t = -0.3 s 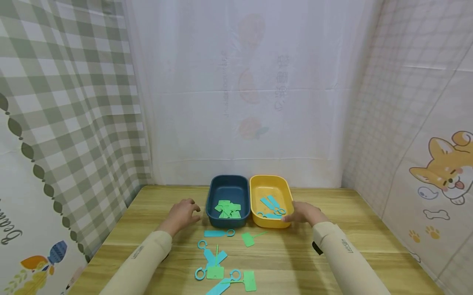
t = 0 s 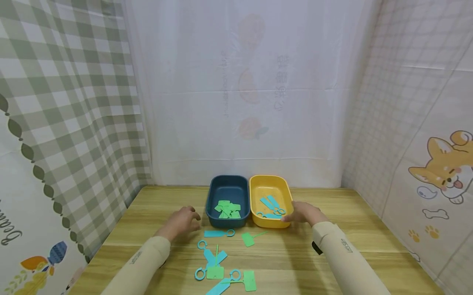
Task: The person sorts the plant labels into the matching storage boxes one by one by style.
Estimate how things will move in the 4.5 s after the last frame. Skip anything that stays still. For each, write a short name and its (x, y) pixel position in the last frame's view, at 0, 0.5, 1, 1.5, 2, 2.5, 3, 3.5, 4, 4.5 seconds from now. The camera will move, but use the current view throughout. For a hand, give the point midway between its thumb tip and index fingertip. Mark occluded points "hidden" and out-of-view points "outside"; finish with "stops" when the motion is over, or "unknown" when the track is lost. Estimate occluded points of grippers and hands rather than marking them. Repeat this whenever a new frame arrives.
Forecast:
left hand: (203, 226) (207, 235) (210, 236) (210, 237) (210, 237) (210, 237) (208, 237) stops

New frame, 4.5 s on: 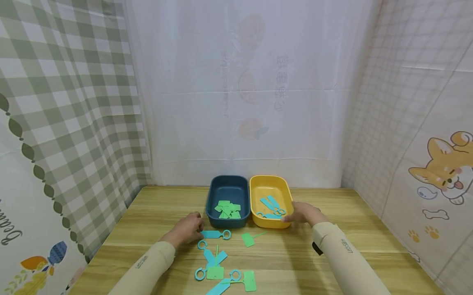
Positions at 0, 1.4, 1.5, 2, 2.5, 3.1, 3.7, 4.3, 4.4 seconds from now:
blue ring-top plant label: (215, 234) (215, 223) (218, 221) (230, 212) (243, 202) (260, 201) (269, 214) hidden hidden
left hand: (205, 237) (204, 224) (205, 223) (219, 215) (233, 208) (254, 207) (260, 207) (243, 208) (239, 208)

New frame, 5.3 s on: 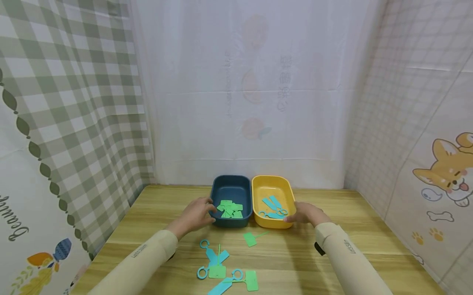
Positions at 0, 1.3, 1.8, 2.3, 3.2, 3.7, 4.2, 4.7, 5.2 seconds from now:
green T-shaped plant label: (217, 269) (217, 269) (227, 265) (232, 258) (237, 249) (238, 235) (236, 222) (236, 214) (230, 203)
left hand: (220, 219) (223, 250) (220, 250) (220, 248) (225, 239) (225, 227) (223, 219) (222, 213) (218, 208)

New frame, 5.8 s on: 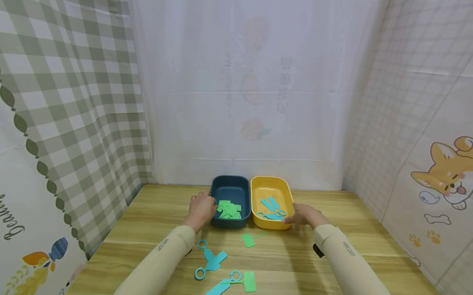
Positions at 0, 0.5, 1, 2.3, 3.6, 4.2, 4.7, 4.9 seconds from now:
blue ring-top plant label: (209, 256) (209, 256) (209, 256) (209, 255) (215, 238) (221, 229) (232, 221) (234, 216)
left hand: (220, 208) (216, 207) (200, 213) (207, 246) (209, 229) (214, 223) (223, 217) (224, 214)

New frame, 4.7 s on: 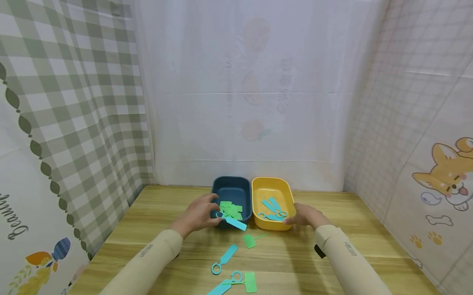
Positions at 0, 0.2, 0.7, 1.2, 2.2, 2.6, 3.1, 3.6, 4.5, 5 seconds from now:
blue ring-top plant label: (233, 222) (235, 217) (241, 209) (250, 204) (265, 209) hidden hidden hidden hidden hidden
left hand: (224, 218) (225, 215) (231, 210) (242, 205) (262, 211) (266, 211) (258, 211) (247, 214) (231, 241) (223, 268)

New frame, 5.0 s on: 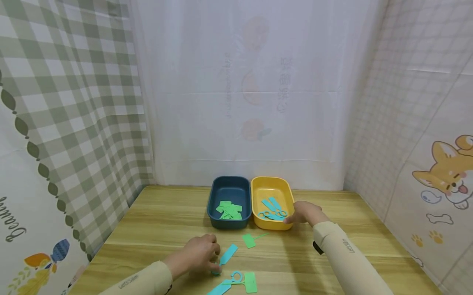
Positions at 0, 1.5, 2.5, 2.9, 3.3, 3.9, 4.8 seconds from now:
blue ring-top plant label: (226, 257) (231, 253) (240, 239) (245, 228) (250, 219) (260, 206) (268, 202)
left hand: (222, 268) (218, 259) (230, 244) (235, 235) (241, 226) (251, 213) (263, 211)

